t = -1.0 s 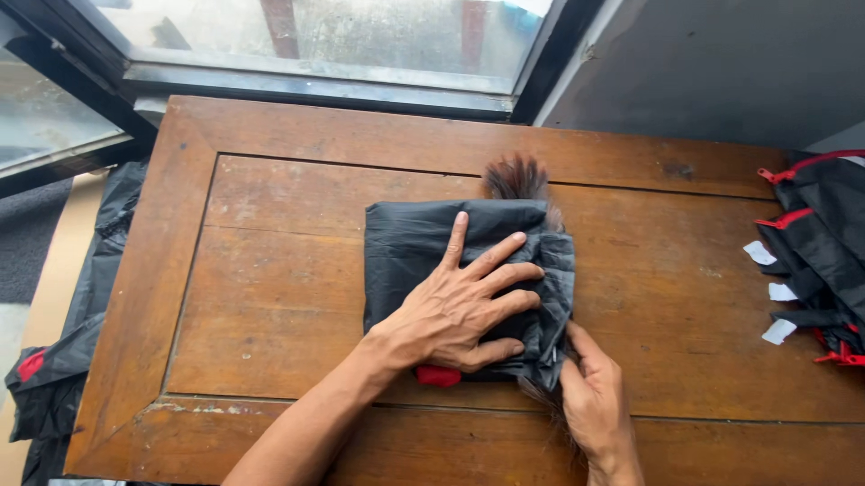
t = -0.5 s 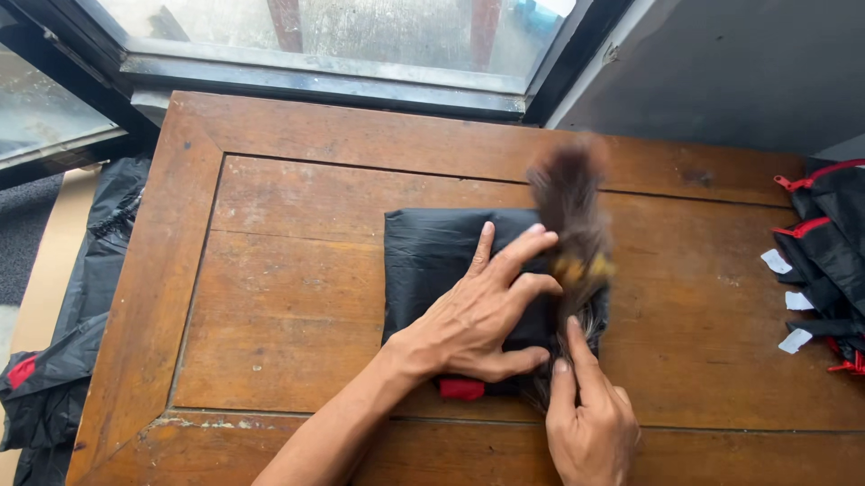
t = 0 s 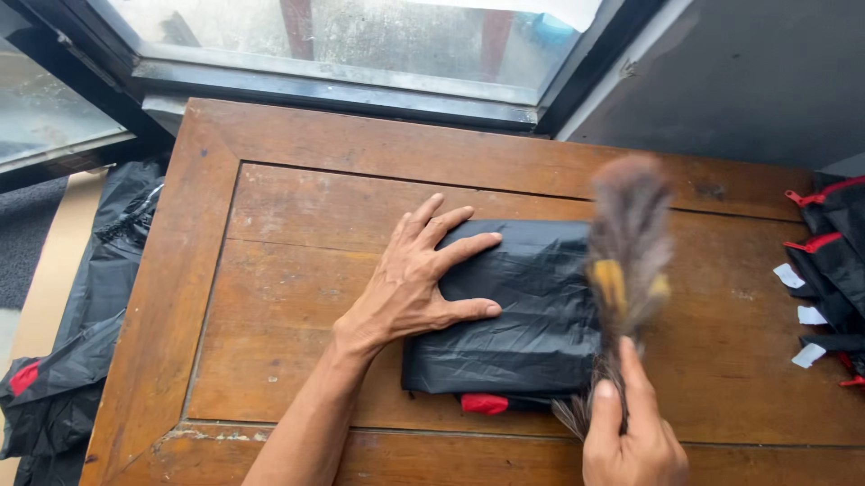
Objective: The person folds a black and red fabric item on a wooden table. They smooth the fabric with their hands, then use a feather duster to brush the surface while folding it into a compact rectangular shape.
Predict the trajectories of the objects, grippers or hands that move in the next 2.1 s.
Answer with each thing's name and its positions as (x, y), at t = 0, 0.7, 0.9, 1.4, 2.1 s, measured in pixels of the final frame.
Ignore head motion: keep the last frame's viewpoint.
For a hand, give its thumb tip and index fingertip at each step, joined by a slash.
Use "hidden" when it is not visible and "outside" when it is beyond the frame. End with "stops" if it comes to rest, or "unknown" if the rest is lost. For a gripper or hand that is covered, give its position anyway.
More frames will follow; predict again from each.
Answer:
folded black and red fabric: (516, 311) (519, 306) (529, 309) (554, 311) (530, 317)
brown and yellow feather duster: (626, 283) (630, 295) (531, 304) (549, 274) (570, 225)
left hand: (494, 310)/(494, 237) (497, 312)/(497, 233) (488, 291)/(479, 216) (469, 244)/(454, 211) (543, 319)/(526, 246)
right hand: (604, 387)/(622, 342) (604, 417)/(618, 364) (558, 405)/(558, 357) (578, 379)/(590, 339) (579, 308)/(591, 274)

